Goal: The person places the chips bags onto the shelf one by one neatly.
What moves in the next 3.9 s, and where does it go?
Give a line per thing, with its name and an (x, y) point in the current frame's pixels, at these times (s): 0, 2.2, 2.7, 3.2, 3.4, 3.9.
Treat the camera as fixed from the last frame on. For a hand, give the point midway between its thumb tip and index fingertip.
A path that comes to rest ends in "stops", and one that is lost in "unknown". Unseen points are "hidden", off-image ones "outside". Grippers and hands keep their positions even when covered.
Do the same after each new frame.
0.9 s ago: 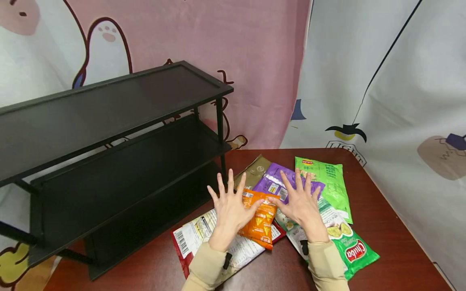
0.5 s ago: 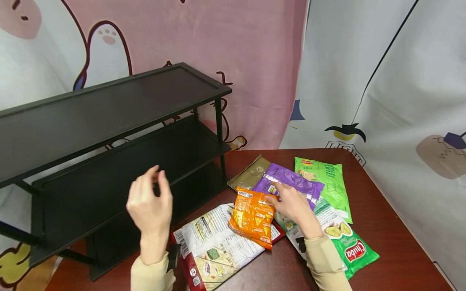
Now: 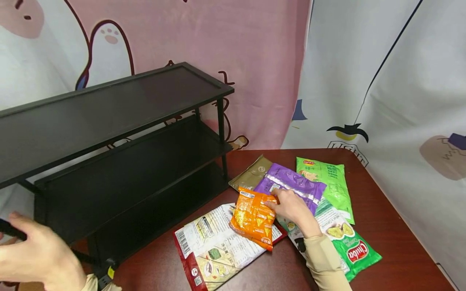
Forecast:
orange corn chips bag: (254, 217) (268, 195) (265, 189) (260, 141) (249, 122) (156, 100)
right hand: (274, 201) (274, 206) (274, 191) (278, 144) (267, 125) (177, 100)

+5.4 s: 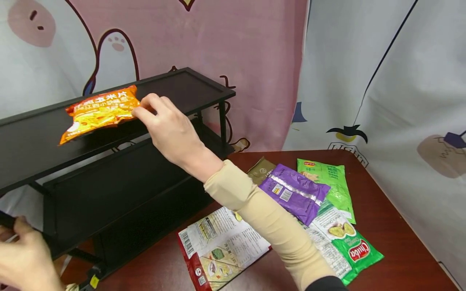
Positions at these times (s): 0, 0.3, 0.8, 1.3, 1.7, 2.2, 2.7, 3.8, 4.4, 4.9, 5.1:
orange corn chips bag: (102, 113) (75, 122) (40, 128) (42, 124) stops
purple Krax chips bag: (294, 193) (294, 193) (294, 193) (294, 193) (294, 193) (294, 193) (292, 186) (292, 187) (285, 185) stops
right hand: (142, 117) (118, 127) (76, 149) (103, 144) (186, 136) (255, 161) (279, 191) (288, 190) (286, 176) (285, 172) (288, 172)

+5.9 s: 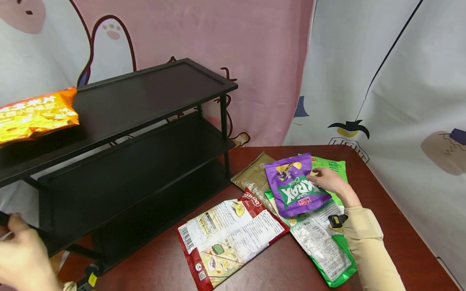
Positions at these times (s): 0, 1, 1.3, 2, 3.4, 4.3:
purple Krax chips bag: (295, 186) (291, 185) (288, 182) hidden (278, 184) (278, 175)
right hand: (314, 174) (284, 195) (288, 189) unknown

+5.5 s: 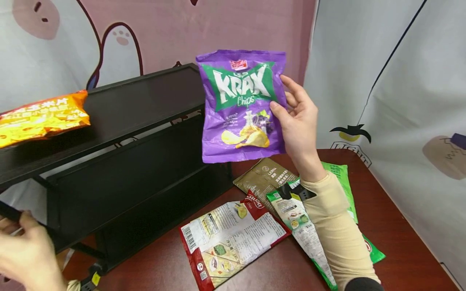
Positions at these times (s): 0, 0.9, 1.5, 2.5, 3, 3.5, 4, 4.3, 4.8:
purple Krax chips bag: (242, 106) (181, 102) (180, 99) (157, 92) stops
green and white Chuba cassava chips bag: (307, 232) (307, 232) (307, 232) (307, 232) (307, 232) (307, 232) (307, 232) (307, 232) (323, 223)
right hand: (281, 89) (207, 81) (193, 118) (173, 115) (179, 114) (232, 125) (271, 168) (289, 201) (296, 227)

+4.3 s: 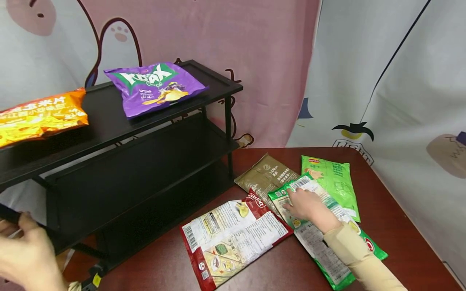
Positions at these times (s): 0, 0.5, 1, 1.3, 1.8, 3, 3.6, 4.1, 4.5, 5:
green and white Chuba cassava chips bag: (320, 226) (326, 224) (326, 224) (325, 222) (325, 216) (318, 173) (302, 164) (301, 167) (310, 169) (311, 169)
right hand: (291, 200) (298, 227) (303, 226) (305, 222) (308, 211) (317, 172) (307, 163) (314, 162) (329, 166) (341, 177)

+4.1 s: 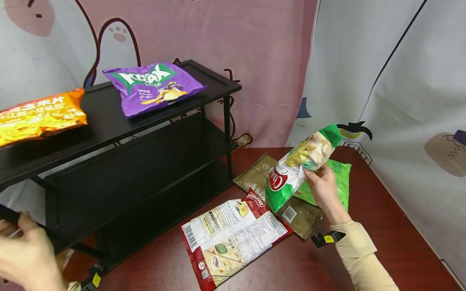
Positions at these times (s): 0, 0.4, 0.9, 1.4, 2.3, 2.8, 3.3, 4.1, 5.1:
green and white Chuba cassava chips bag: (299, 166) (308, 168) (309, 168) (310, 170) (310, 175) (312, 188) (309, 190) (300, 195) (290, 203)
right hand: (312, 161) (328, 165) (339, 176) unknown

